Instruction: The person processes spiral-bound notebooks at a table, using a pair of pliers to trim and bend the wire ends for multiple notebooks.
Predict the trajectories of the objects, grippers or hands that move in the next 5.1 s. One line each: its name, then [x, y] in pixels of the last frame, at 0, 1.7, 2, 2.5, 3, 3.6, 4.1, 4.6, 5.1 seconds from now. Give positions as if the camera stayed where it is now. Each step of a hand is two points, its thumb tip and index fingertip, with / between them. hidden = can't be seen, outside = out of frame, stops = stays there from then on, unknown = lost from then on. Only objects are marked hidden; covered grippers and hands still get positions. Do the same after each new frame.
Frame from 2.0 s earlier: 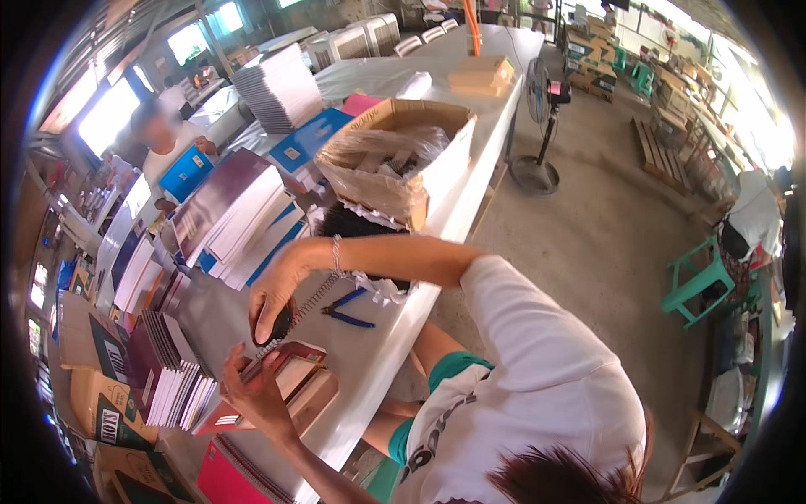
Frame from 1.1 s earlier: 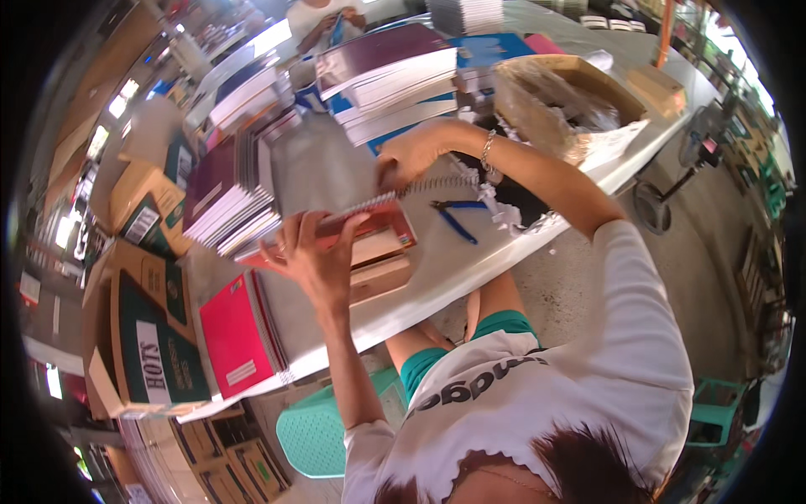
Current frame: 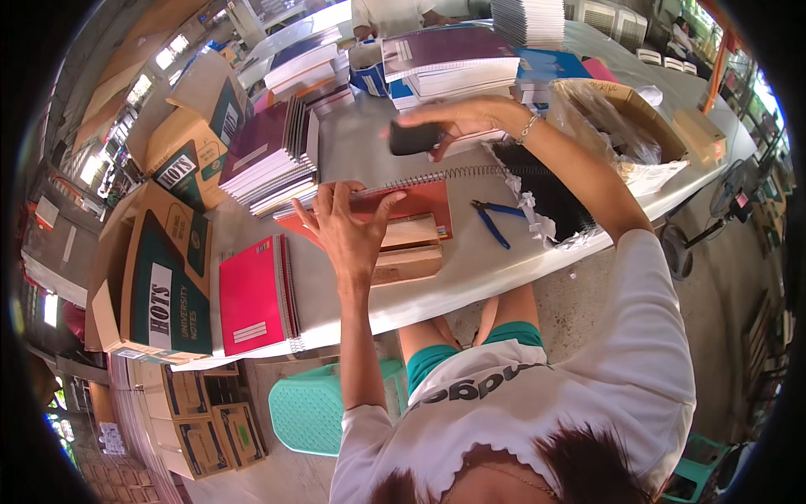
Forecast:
black rubber pad: [413, 137] [391, 182] [395, 174] [400, 178] [405, 182] [410, 178] [407, 153] [372, 173] [398, 170]
black spiral coil: [435, 175] [441, 190] [441, 182] [443, 179] [448, 185] [450, 183] [438, 173] [429, 179] [426, 173]
left hand: [398, 196]/[360, 189] [374, 206]/[333, 195] [369, 207]/[326, 201] [369, 205]/[327, 200] [373, 206]/[325, 197] [368, 203]/[319, 184] [341, 203]/[292, 188] [322, 202]/[298, 187] [318, 202]/[302, 189]
right hand: [405, 149]/[400, 157] [384, 165]/[376, 179] [391, 187]/[385, 188] [398, 201]/[392, 204] [383, 182]/[392, 187] [376, 178]/[388, 179] [375, 163]/[396, 159] [339, 158]/[352, 168] [370, 179]/[386, 167]

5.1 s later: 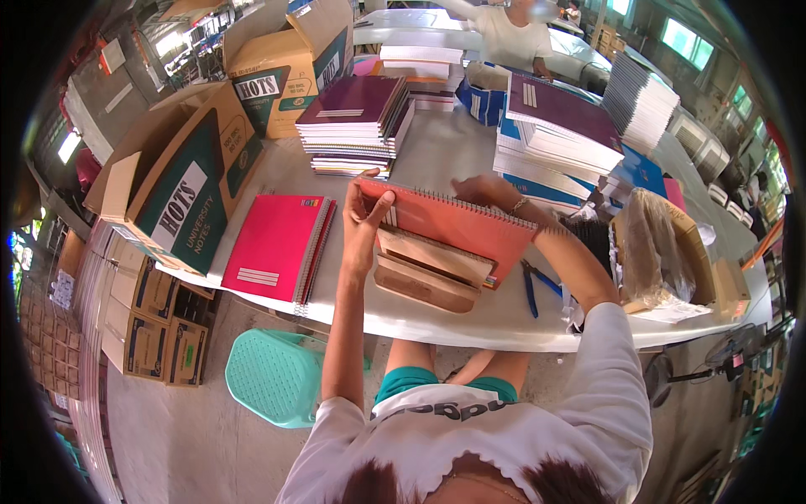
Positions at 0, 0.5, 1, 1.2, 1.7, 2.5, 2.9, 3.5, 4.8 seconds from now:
red-brown notebook: [443, 226] [445, 228] [442, 225] [447, 226] [441, 232] [441, 235] [436, 236] [454, 229] [460, 240]
black rubber pad: [469, 197] [449, 154] [438, 188] [430, 158] [409, 188] [398, 190] [385, 188] [438, 191] [441, 211]
blue-handled pliers: [534, 281] [534, 281] [534, 281] [534, 281] [534, 281] [534, 281] [534, 281] [534, 281] [437, 279]
black spiral coil: [491, 212] [486, 214] [484, 220] [481, 211] [465, 221] [452, 226] [446, 222] [465, 209] [461, 222]
left hand: [392, 192]/[380, 171] [391, 194]/[380, 173] [391, 195]/[378, 169] [389, 195]/[373, 166] [382, 196]/[364, 166] [378, 194]/[363, 163] [370, 196]/[352, 165] [390, 193]/[381, 166] [386, 240]/[382, 230]
right hand: [441, 193]/[457, 188] [442, 138]/[423, 164] [412, 187]/[427, 186] [420, 134]/[409, 156] [390, 176]/[388, 178] [380, 182]/[387, 183] [358, 168]/[350, 182] [416, 191]/[424, 195] [431, 299]/[448, 252]

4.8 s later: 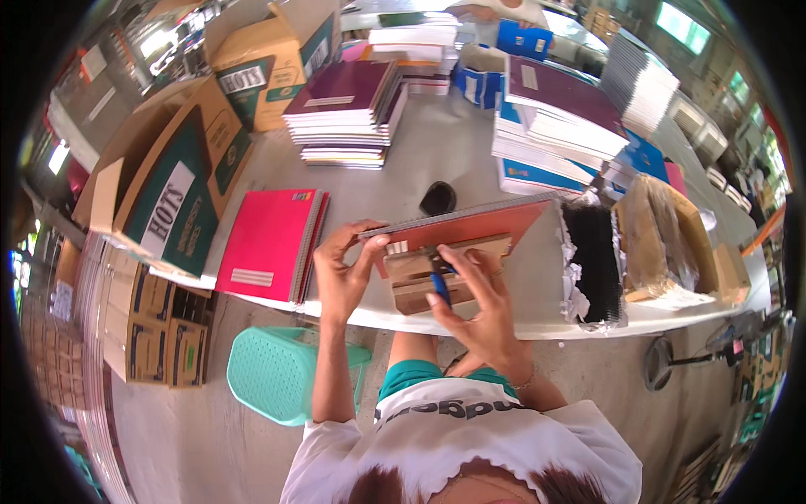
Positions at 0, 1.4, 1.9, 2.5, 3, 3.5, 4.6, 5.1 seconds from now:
red-brown notebook: [460, 232] [458, 233] [275, 225] [249, 239] [256, 244] [300, 240] stops
blue-handled pliers: [438, 277] [525, 266] [528, 261] [527, 261] [524, 261] [537, 261] stops
black spiral coil: [460, 213] [458, 216] [199, 225] [299, 249] [307, 250] stops
left hand: [383, 237]/[377, 226] [382, 247]/[383, 229] [172, 218]/[177, 202] [268, 201]/[259, 187] [255, 226]/[237, 223] [251, 227]/[234, 220] [486, 91]/[489, 104] [506, 64]/[510, 75]
right hand: [433, 298]/[449, 249] [520, 266]/[540, 246] [535, 255]/[536, 245] [535, 256]/[535, 246] [534, 256]/[535, 245] [645, 134]/[644, 124] [608, 116]/[611, 122] [609, 119]/[614, 122]

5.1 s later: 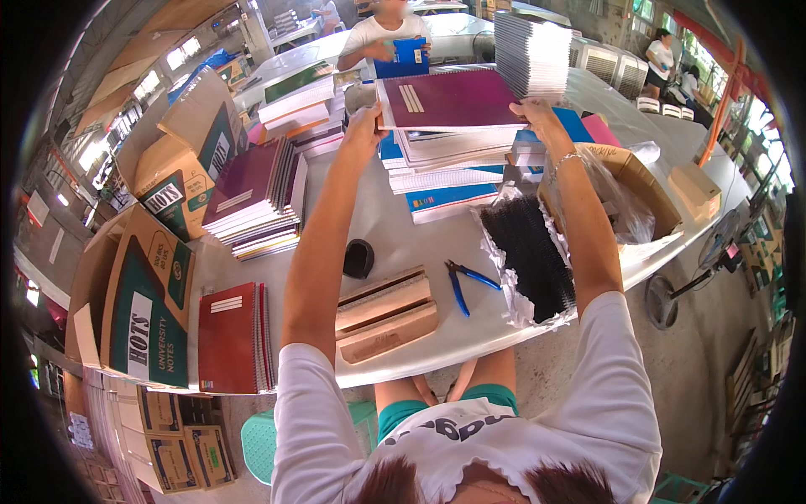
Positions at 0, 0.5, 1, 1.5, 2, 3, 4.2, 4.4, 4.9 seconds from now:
yellow notebook: hidden [314, 81] [415, 111] [450, 230] [358, 276] [333, 291] [351, 320] [352, 322] [343, 306]
black spiral coil: hidden hidden hidden hidden hidden hidden [438, 313] [437, 326] [524, 290]
left hand: [379, 97]/[386, 106] [278, 16]/[272, 26] outside/[307, 3] [354, 261]/[356, 254] [332, 319]/[309, 296] [441, 277]/[401, 240] [437, 329]/[415, 327] [437, 334]/[415, 331] [423, 304]/[404, 293]
right hand: [504, 103]/[513, 103] [505, 103]/[515, 101] [451, 167]/[434, 150] [476, 250]/[477, 226] [444, 284]/[430, 269] [496, 197]/[494, 193] [453, 317]/[436, 304] [451, 330]/[434, 319] [445, 321]/[433, 305]

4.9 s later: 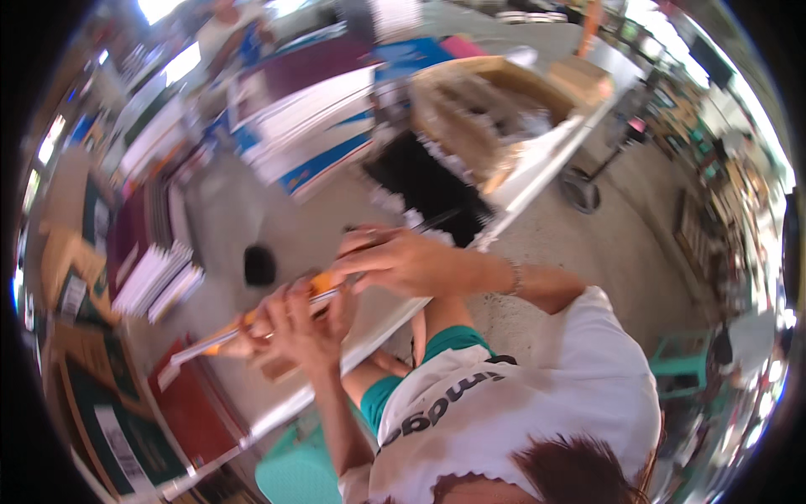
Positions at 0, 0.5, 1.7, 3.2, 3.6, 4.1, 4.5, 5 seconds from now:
black rubber pad: [259, 266] [259, 266] [259, 266] [306, 209] [316, 222] [314, 219] [348, 216] [303, 209]
yellow notebook: [258, 321] [260, 299] [245, 329] [245, 314] [253, 315] [252, 311] [257, 301] [257, 302]
black spiral coil: [428, 224] [392, 216] [381, 264] [353, 226] [350, 215] [343, 223] [330, 221] [330, 234]
left hand: [334, 283]/[310, 280] [307, 244]/[280, 229] [337, 300]/[330, 278] [317, 247]/[298, 239] [315, 262]/[279, 269] [296, 261]/[253, 272] [303, 263]/[262, 267] [306, 266]/[254, 267]
right hand: [361, 290]/[340, 280] [325, 242]/[316, 236] [292, 242]/[288, 236] [295, 199]/[287, 204] [318, 242]/[312, 233] [322, 240]/[318, 228] [342, 231]/[339, 214] [300, 219]/[300, 212]

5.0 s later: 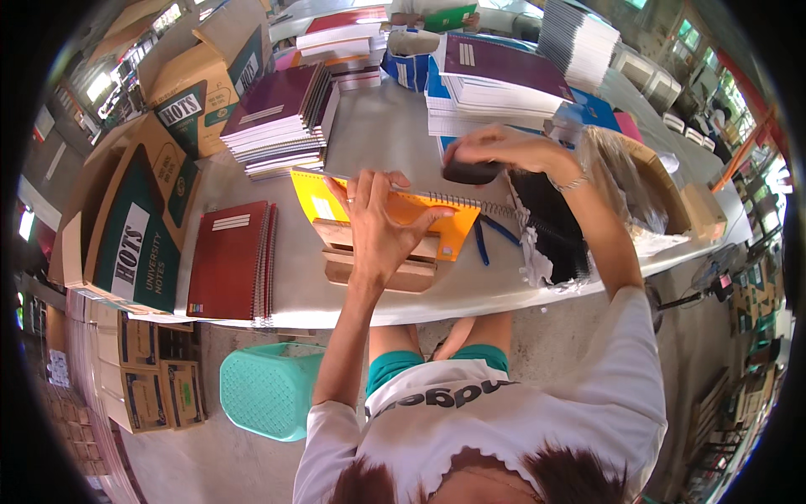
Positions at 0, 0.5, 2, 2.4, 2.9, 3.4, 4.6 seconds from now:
black rubber pad: [470, 169] [483, 196] [424, 146] [409, 168] [448, 170] [394, 150] [419, 170]
black spiral coil: [472, 203] [458, 197] [442, 185] [438, 186] [439, 181] [415, 185] [418, 183]
left hand: [443, 212]/[405, 184] [442, 211]/[400, 174] [385, 196]/[342, 177] [384, 195]/[339, 177] [379, 193]/[333, 169] [350, 196]/[315, 179] [335, 183]/[318, 159]
right hand: [461, 175]/[457, 171] [472, 203]/[474, 187] [412, 119]/[399, 147] [387, 159]/[400, 178] [423, 186]/[424, 177] [377, 127]/[366, 153] [391, 186]/[395, 166]

